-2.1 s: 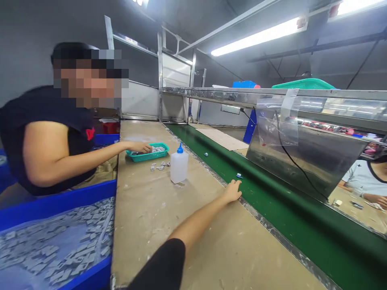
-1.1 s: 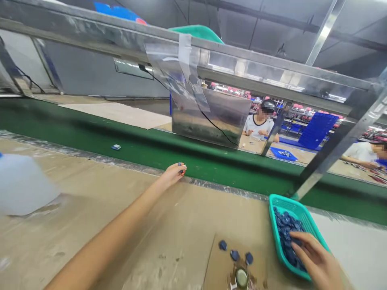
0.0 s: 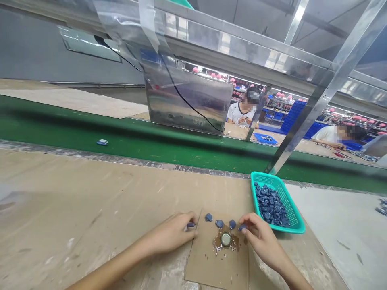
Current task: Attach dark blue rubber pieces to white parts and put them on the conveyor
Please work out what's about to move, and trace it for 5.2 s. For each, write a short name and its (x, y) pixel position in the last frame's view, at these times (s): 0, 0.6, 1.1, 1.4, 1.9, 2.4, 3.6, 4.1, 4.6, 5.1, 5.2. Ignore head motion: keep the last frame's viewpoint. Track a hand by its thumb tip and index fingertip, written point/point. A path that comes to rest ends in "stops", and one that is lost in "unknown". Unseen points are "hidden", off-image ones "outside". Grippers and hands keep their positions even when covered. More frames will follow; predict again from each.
white and blue plastic part: (191, 226) (185, 186) (198, 189) (202, 193) (207, 197) (206, 204) (209, 220) (211, 220) (234, 216) (233, 219) (228, 210)
dark blue rubber piece: (243, 228) (228, 195) (220, 210) (220, 211) (216, 199) (214, 204) (220, 222) (217, 224) (237, 219) (234, 222) (231, 213)
left hand: (196, 233)/(196, 227) (184, 197)/(190, 190) (203, 196)/(206, 184) (205, 199)/(207, 190) (209, 206)/(212, 197) (210, 213)/(213, 205) (211, 227)/(218, 220) (209, 225)/(216, 223) (230, 219)/(235, 218) (226, 219)/(235, 214) (225, 216)/(230, 206)
right hand: (245, 230)/(240, 228) (232, 196)/(226, 197) (227, 210)/(217, 213) (225, 210)/(218, 214) (221, 200)/(228, 201) (217, 206)/(226, 207) (225, 226)/(223, 212) (222, 229)/(222, 215) (240, 178)/(222, 196) (240, 182)/(225, 194) (239, 185)/(223, 191)

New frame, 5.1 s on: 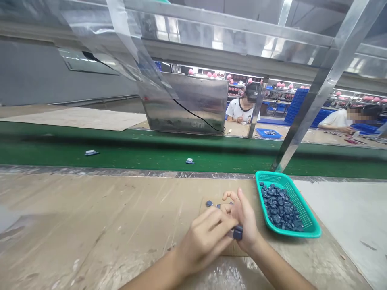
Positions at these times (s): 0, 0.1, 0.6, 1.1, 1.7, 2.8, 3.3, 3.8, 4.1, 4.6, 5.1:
white and blue plastic part: (235, 233) (227, 225) (216, 226) (215, 227) (218, 254) (202, 287) (219, 261) (218, 251) (238, 208) (240, 158) (240, 158)
white and blue plastic part: (190, 161) (190, 161) (190, 161) (190, 161) (190, 161) (190, 161) (190, 161) (190, 161) (190, 161) (190, 161) (255, 148)
dark blue rubber piece: (239, 233) (234, 224) (220, 217) (226, 224) (238, 249) (223, 283) (237, 259) (228, 252) (238, 210) hidden hidden
left hand: (230, 229)/(239, 224) (228, 226)/(232, 216) (225, 240)/(226, 213) (222, 228)/(229, 214) (232, 258)/(246, 232) outside/(249, 258) (252, 289)/(243, 221) (236, 275)/(241, 220) (238, 213)/(245, 205) (242, 165)/(248, 155) (247, 157)/(247, 158)
right hand: (242, 188)/(227, 200) (240, 192)/(224, 199) (229, 226)/(224, 203) (230, 226)/(223, 227) outside/(211, 256) unknown

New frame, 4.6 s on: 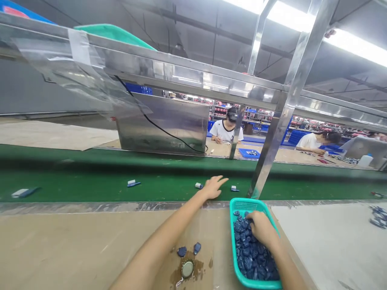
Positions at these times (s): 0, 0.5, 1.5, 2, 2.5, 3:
white and blue plastic part: (234, 188) (223, 181) (182, 232) (186, 257) (185, 268) outside
dark blue rubber piece: hidden (247, 214) (187, 267) (183, 258) (177, 269) outside
left hand: (219, 193)/(227, 181) (223, 184)/(225, 185) (169, 251)/(178, 229) (174, 278)/(183, 256) (172, 283)/(184, 264) outside
right hand: (255, 225)/(245, 221) (251, 216)/(245, 214) (198, 268)/(183, 273) (191, 256)/(206, 249) (184, 267)/(202, 257) outside/(186, 278)

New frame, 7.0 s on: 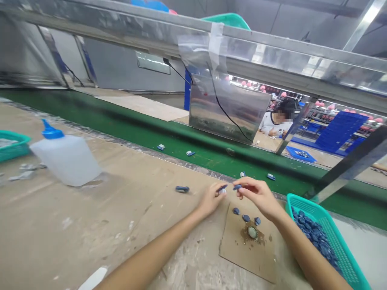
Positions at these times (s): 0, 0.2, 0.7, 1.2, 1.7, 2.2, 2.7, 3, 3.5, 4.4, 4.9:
white and blue plastic part: hidden (227, 188) (245, 210) (253, 222) (260, 232) (289, 242) (283, 191) (281, 175) stops
white and blue plastic part: (242, 175) (242, 175) (242, 175) (242, 175) (242, 175) (242, 175) (242, 175) (244, 174) (247, 173) (253, 208) (258, 222)
dark blue rubber piece: (237, 187) (267, 218) (258, 230) (265, 222) (269, 231) (295, 242) (286, 192) (283, 176) stops
dark blue rubber piece: hidden hidden hidden hidden hidden hidden hidden hidden (324, 208) (264, 228) (279, 221)
right hand: (237, 189)/(231, 188) (266, 218)/(261, 216) (261, 232)/(255, 231) (263, 223)/(271, 223) (264, 233)/(266, 224) (282, 250)/(269, 232) (312, 222)/(300, 217) (313, 225)/(304, 221) (310, 215)/(307, 210) (262, 229)/(258, 232) (269, 225)/(280, 222)

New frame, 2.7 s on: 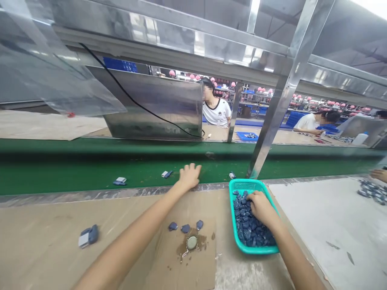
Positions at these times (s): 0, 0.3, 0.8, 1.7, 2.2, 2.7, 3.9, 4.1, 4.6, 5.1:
white and blue plastic part: (173, 204) (184, 178) (184, 178) (184, 178) (184, 178) (184, 178) (184, 178) (184, 178) (184, 178) hidden
white and blue plastic part: (232, 176) (217, 176) (182, 178) (181, 222) (178, 242) outside (152, 178) stops
white and blue plastic part: (120, 181) (120, 181) (120, 181) (120, 181) (120, 181) (120, 181) (190, 187) (177, 213) (187, 227) (187, 239)
dark blue rubber piece: (177, 203) (187, 178) (187, 178) (187, 178) (187, 178) (187, 178) (187, 178) (187, 178) hidden hidden
dark blue rubber piece: hidden hidden (228, 199) (168, 256) (150, 257) outside (112, 196) stops
dark blue rubber piece: hidden hidden hidden hidden hidden hidden (230, 196) (217, 214) (193, 238) (183, 242)
left hand: (198, 177)/(205, 169) (238, 180)/(241, 178) (183, 184)/(178, 183) (175, 236)/(181, 217) (178, 253)/(180, 241) outside (181, 183)/(191, 184) (172, 222)/(178, 213) (177, 251)/(185, 229) (178, 256)/(179, 243)
right hand: (253, 200)/(244, 199) (256, 201)/(249, 201) (236, 202)/(236, 197) (196, 240)/(190, 246) (183, 243)/(201, 229) outside/(173, 247) (230, 198)/(233, 197) (214, 216)/(214, 205) (198, 241)/(190, 249) (184, 241)/(202, 238)

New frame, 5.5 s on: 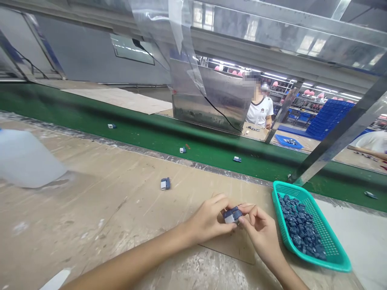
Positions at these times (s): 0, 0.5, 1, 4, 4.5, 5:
white and blue plastic part: (230, 217) (235, 226) (242, 174) (275, 166) stops
white and blue plastic part: (183, 150) (183, 150) (183, 150) (227, 179) (225, 186) (228, 187)
dark blue rubber piece: (237, 214) (242, 224) (247, 174) (277, 167) stops
dark blue rubber piece: hidden hidden hidden (254, 197) (247, 201) (245, 201)
left hand: (234, 224)/(235, 216) (235, 229)/(243, 222) (238, 179)/(242, 175) (234, 180)/(234, 181) (232, 184)/(236, 185) (235, 186)/(236, 188)
right hand: (241, 214)/(254, 227) (246, 229)/(241, 211) (273, 194)/(268, 185) (246, 190)/(247, 192) (248, 193)/(241, 198) (245, 203)/(241, 197)

